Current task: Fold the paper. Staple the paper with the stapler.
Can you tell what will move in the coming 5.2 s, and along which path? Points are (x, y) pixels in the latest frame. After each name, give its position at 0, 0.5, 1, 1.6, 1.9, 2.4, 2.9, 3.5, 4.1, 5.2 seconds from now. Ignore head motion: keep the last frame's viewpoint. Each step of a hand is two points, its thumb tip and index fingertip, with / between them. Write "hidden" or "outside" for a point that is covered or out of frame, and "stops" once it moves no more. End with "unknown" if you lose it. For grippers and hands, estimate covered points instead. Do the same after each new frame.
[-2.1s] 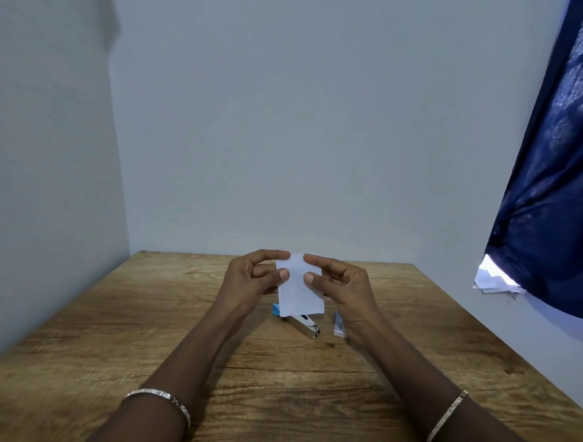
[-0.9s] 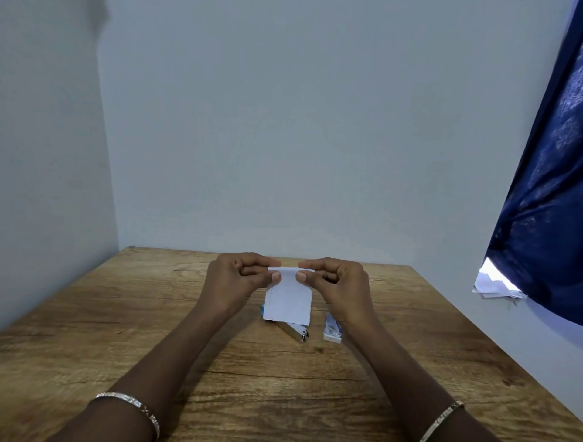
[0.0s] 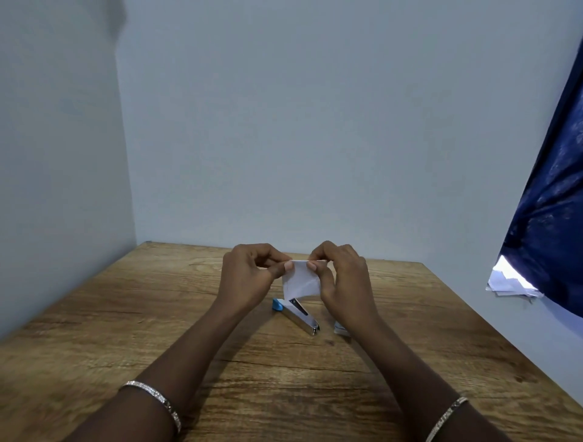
small white paper: (302, 279) (299, 292) (302, 287) (304, 268) (299, 265) (290, 260) (266, 249) (269, 241) (284, 244) (285, 246)
blue-tipped metal stapler: (297, 315) (297, 315) (297, 315) (297, 315) (297, 315) (297, 315) (292, 306) (301, 286) stops
left hand: (290, 264)/(288, 263) (293, 269)/(294, 269) (283, 262)/(292, 255) (274, 236)/(270, 258) (287, 254)/(281, 270) (288, 251)/(288, 271) (271, 269)/(271, 274) (274, 260)/(271, 268) (285, 266)/(277, 273) (283, 264)/(277, 270)
right hand: (314, 262)/(311, 264) (303, 263)/(302, 266) (318, 261)/(318, 263) (325, 256)/(322, 258) (324, 256)/(323, 253) (312, 262)/(313, 256) (273, 307)/(296, 307) (293, 278)/(290, 269) (296, 279)/(289, 275) (296, 275)/(290, 277)

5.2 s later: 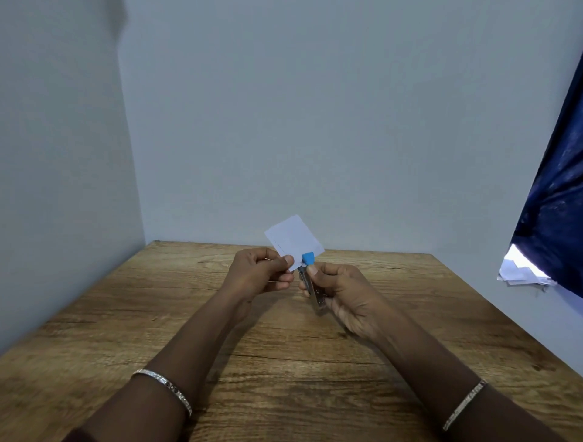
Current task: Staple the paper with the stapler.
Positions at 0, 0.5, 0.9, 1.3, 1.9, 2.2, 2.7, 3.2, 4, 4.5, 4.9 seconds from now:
small white paper: (294, 242) (289, 238) (295, 241) (299, 244) (301, 244) (301, 243) (300, 246) (291, 244) (299, 250) (308, 242) (299, 239)
blue-tipped metal stapler: (313, 284) (317, 279) (318, 281) (318, 283) (319, 283) (321, 283) (321, 285) (330, 277) (346, 285) (353, 282) (345, 280)
left hand: (293, 259)/(287, 265) (289, 263)/(281, 254) (290, 258)/(294, 260) (292, 259)/(297, 261) (295, 260)/(300, 261) (295, 261)/(300, 263) (294, 265)/(299, 266) (287, 263)/(289, 263) (292, 267)/(294, 256) (285, 265)/(277, 230) (295, 261)/(297, 268)
right hand: (307, 270)/(300, 272) (311, 268)/(305, 269) (310, 268)/(302, 270) (311, 272)/(304, 272) (312, 273)/(305, 270) (312, 273)/(306, 270) (310, 276)/(306, 274) (322, 262)/(316, 266) (315, 266)/(324, 269) (323, 260)/(329, 264) (312, 257)/(323, 267)

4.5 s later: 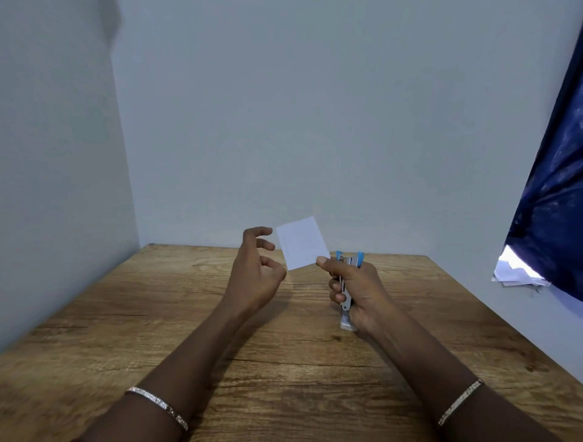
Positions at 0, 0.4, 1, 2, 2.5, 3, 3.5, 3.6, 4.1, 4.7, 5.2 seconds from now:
small white paper: (302, 243) (293, 241) (294, 245) (296, 243) (296, 244) (292, 243) (284, 240) (284, 241) (288, 250) (297, 279) (299, 278)
blue-tipped metal stapler: (347, 283) (338, 281) (318, 284) (319, 284) (318, 285) (321, 283) (309, 312) (308, 316) (313, 317) stops
left hand: (279, 267)/(271, 231) (289, 263)/(291, 270) (289, 260)/(294, 268) (292, 261)/(297, 267) (293, 261)/(297, 266) (288, 261)/(294, 266) (282, 259)/(282, 265) (282, 260)/(282, 266) (283, 264)/(266, 247) (294, 252)/(294, 252) (296, 251)/(292, 250)
right hand: (317, 262)/(323, 265) (306, 259)/(317, 269) (307, 264)/(299, 274) (308, 266)/(303, 274) (308, 266)/(303, 275) (302, 265)/(302, 267) (283, 295)/(299, 291) (280, 298)/(301, 293) (307, 270)/(317, 247) (301, 258)/(300, 256) (310, 253)/(306, 254)

